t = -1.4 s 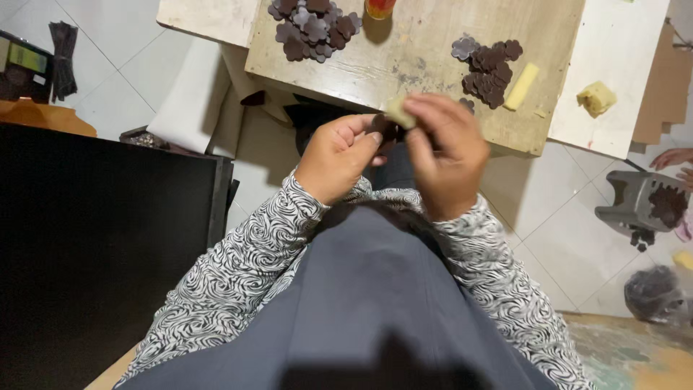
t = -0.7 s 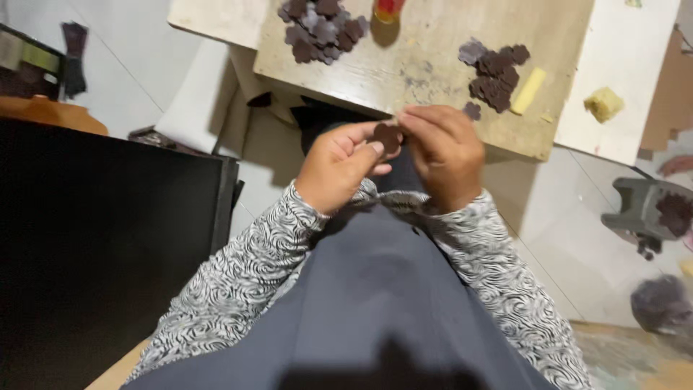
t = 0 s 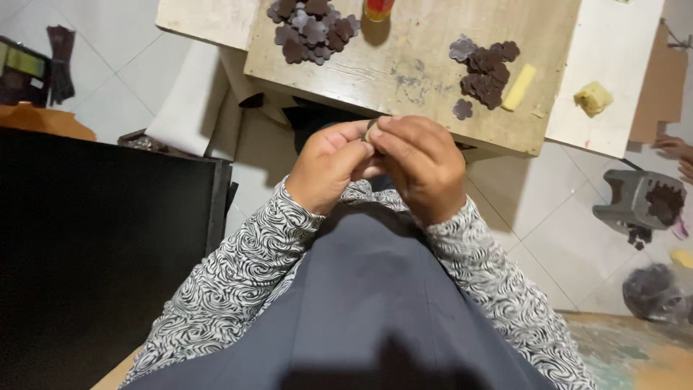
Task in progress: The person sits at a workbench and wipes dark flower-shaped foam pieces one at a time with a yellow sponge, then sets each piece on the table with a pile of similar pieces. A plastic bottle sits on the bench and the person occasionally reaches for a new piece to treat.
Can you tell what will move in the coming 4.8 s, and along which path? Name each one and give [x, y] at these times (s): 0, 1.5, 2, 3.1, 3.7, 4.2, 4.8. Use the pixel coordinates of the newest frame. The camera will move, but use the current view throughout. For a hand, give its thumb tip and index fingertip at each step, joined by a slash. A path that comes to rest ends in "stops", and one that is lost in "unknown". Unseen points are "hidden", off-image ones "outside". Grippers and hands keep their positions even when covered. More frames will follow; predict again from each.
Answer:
small yellow sponge: [371, 133] [366, 133] [382, 138] [386, 129] [403, 114] [406, 110] [392, 113]
dark flower-shaped foam piece: [372, 126] [369, 121] [369, 123] [380, 139] [380, 122] [372, 124] [370, 120]
left hand: [370, 143]/[393, 125] [362, 134]/[384, 116] [351, 130]/[375, 113] [379, 146]/[386, 121] [360, 136]/[371, 123] [367, 128]/[378, 106] [367, 127]/[380, 108]
right hand: [389, 146]/[387, 131] [395, 137]/[384, 124] [388, 146]/[380, 137] [397, 135]/[396, 118] [402, 130]/[393, 118] [405, 121]/[403, 102] [405, 127]/[396, 108]

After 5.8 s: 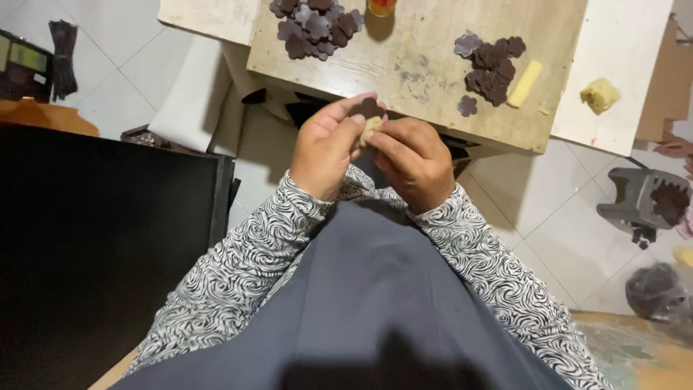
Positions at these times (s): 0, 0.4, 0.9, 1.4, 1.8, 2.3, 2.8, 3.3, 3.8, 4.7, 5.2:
small yellow sponge: [370, 130] [374, 130] [394, 120] [377, 123] [367, 132] [378, 134] [396, 119] [367, 138] [388, 119] [385, 151] [423, 114]
dark flower-shaped foam piece: [367, 112] [367, 115] [365, 126] [366, 132] [363, 120] [361, 125] [366, 129] [365, 119] [375, 137] [371, 153] [374, 128]
left hand: [360, 116]/[376, 96] [360, 119]/[376, 101] [359, 129]/[374, 109] [363, 134]/[378, 110] [358, 124]/[378, 107] [355, 132]/[372, 117] [357, 133]/[373, 117] [358, 125]/[375, 108] [367, 139]/[383, 121] [373, 153]/[346, 88] [372, 136]/[385, 124]
right hand: [374, 147]/[375, 131] [382, 147]/[379, 132] [398, 134]/[399, 115] [388, 137]/[388, 119] [371, 152]/[369, 138] [381, 143]/[382, 128] [398, 132]/[399, 115] [380, 154]/[377, 140] [392, 128]/[392, 108] [393, 150]/[389, 141] [435, 122]/[433, 107]

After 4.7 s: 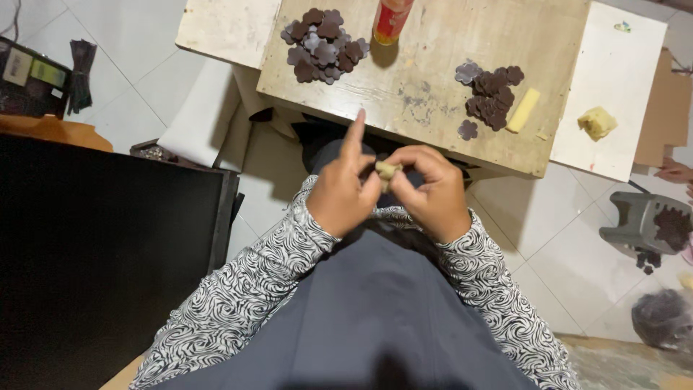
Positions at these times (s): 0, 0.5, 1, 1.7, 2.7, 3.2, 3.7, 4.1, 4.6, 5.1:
small yellow sponge: [388, 171] [425, 137] [394, 146] [380, 154] [371, 176] [396, 184] [397, 184] [404, 183] [408, 180] [414, 176]
dark flower-shaped foam piece: [374, 173] [378, 149] [379, 161] [376, 168] [357, 152] [337, 84] hidden hidden hidden hidden
dark flower-shaped foam piece: [468, 73] [468, 73] [468, 73] [468, 73] [468, 73] [468, 73] [468, 73] [468, 73] [468, 73] [440, 76]
left hand: [376, 173]/[351, 111] [375, 156]/[388, 145] [376, 169]/[390, 158] [376, 170]/[393, 159] [342, 144]/[360, 151] [339, 76]/[340, 81] [366, 92]/[287, 41] [364, 37]/outside [465, 78]/[450, 51] [445, 74]/[438, 75]
right hand: [395, 170]/[392, 161] [437, 145]/[435, 131] [399, 150]/[395, 133] [393, 163]/[385, 149] [383, 181]/[377, 167] [394, 177]/[392, 169] [398, 178]/[396, 169] [406, 177]/[406, 168] [410, 169]/[407, 159] [416, 161]/[414, 154]

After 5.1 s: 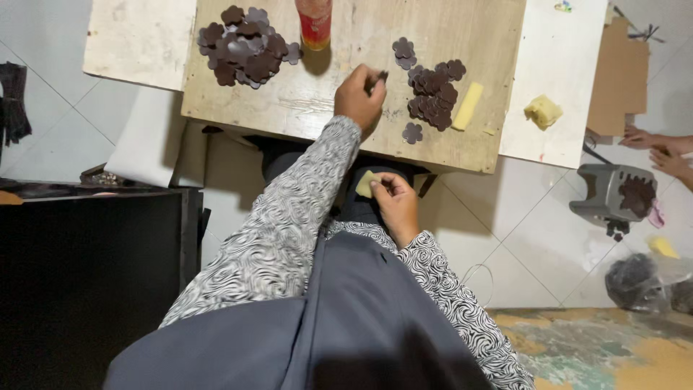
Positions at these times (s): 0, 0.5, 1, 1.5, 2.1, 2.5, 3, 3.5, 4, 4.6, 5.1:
small yellow sponge: [367, 184] [379, 169] [352, 146] [375, 79] outside outside outside hidden hidden [424, 28] outside
dark flower-shaped foam piece: [378, 79] [334, 121] [333, 130] [350, 163] [345, 161] [352, 159] [349, 160] [344, 159] [333, 160] [326, 169] [340, 166]
plastic bottle with red label: [314, 16] [314, 16] [314, 16] [314, 16] [314, 16] [316, 11] [308, 9] [341, 14] [426, 19] [344, 62] [321, 15]
left hand: [386, 75]/[380, 76] [339, 111]/[337, 100] [329, 129]/[340, 115] [353, 160]/[362, 153] [348, 157]/[359, 150] [355, 155]/[364, 145] [353, 155]/[363, 146] [347, 153]/[357, 144] [335, 154]/[345, 144] [331, 160]/[339, 152] [345, 159]/[354, 150]
right hand: [367, 169]/[365, 161] [379, 152]/[384, 137] [356, 144]/[349, 131] [372, 75]/[377, 51] outside outside outside outside [391, 36]/[374, 26] [422, 9]/outside outside

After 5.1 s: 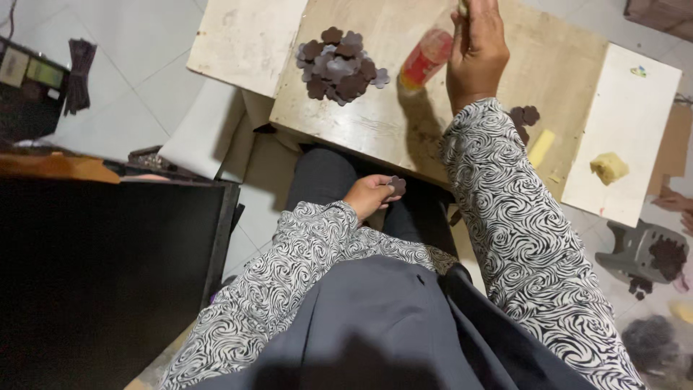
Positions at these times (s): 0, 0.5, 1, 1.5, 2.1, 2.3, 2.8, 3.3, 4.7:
small yellow sponge: [462, 9] [438, 33] [447, 130] [377, 181] [415, 172] [393, 176] [416, 173] [385, 185] [381, 187]
dark flower-shaped foam piece: [396, 186] [397, 185] [366, 150] [374, 161] [388, 179] [385, 184] [380, 167] stops
plastic bottle with red label: [431, 51] [421, 63] [425, 84] stops
left hand: [401, 180]/[409, 173] [404, 180]/[410, 175] [358, 162]/[368, 152] [371, 180]/[388, 169] [379, 186]/[394, 172] [379, 187]/[393, 172] [368, 176]/[384, 159] [375, 175]/[391, 164] [376, 174]/[396, 164]
right hand: outside [433, 15]/outside [443, 138]/[441, 120] [394, 185]/[386, 171] [423, 182]/[416, 167] [413, 182]/[403, 166] [420, 181]/[415, 168] [405, 193]/[399, 186] [398, 198]/[393, 192]

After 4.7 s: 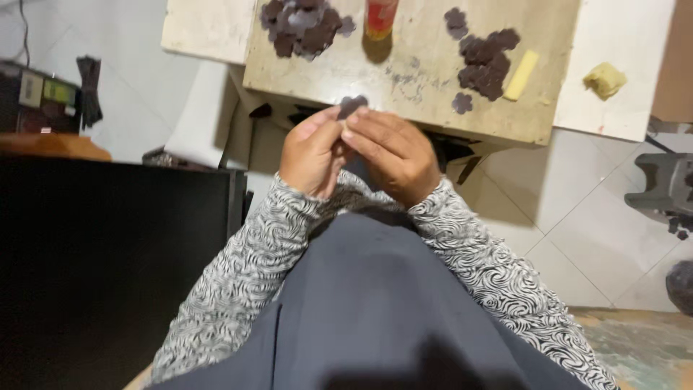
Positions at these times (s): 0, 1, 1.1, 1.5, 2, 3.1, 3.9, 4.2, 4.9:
small yellow sponge: [349, 126] [378, 100] [374, 104] [358, 115] [358, 121] [366, 109] [365, 118] [368, 118] [376, 117]
dark flower-shaped foam piece: [352, 107] [360, 118] [357, 110] [351, 111] [353, 111] [362, 129] [351, 125] [354, 113] [344, 112]
left hand: [345, 116]/[363, 103] [353, 129]/[367, 114] [355, 127]/[370, 114] [351, 126]/[367, 112] [346, 122]/[359, 114] [350, 127]/[354, 99] [336, 120]/[336, 92] [340, 114]/[340, 83] [327, 117]/[320, 84]
right hand: [369, 136]/[359, 127] [391, 122]/[388, 98] [370, 133]/[358, 115] [378, 133]/[366, 115] [367, 139]/[362, 124] [377, 124]/[368, 107] [372, 130]/[368, 117] [358, 144]/[351, 133] [380, 127]/[380, 120]

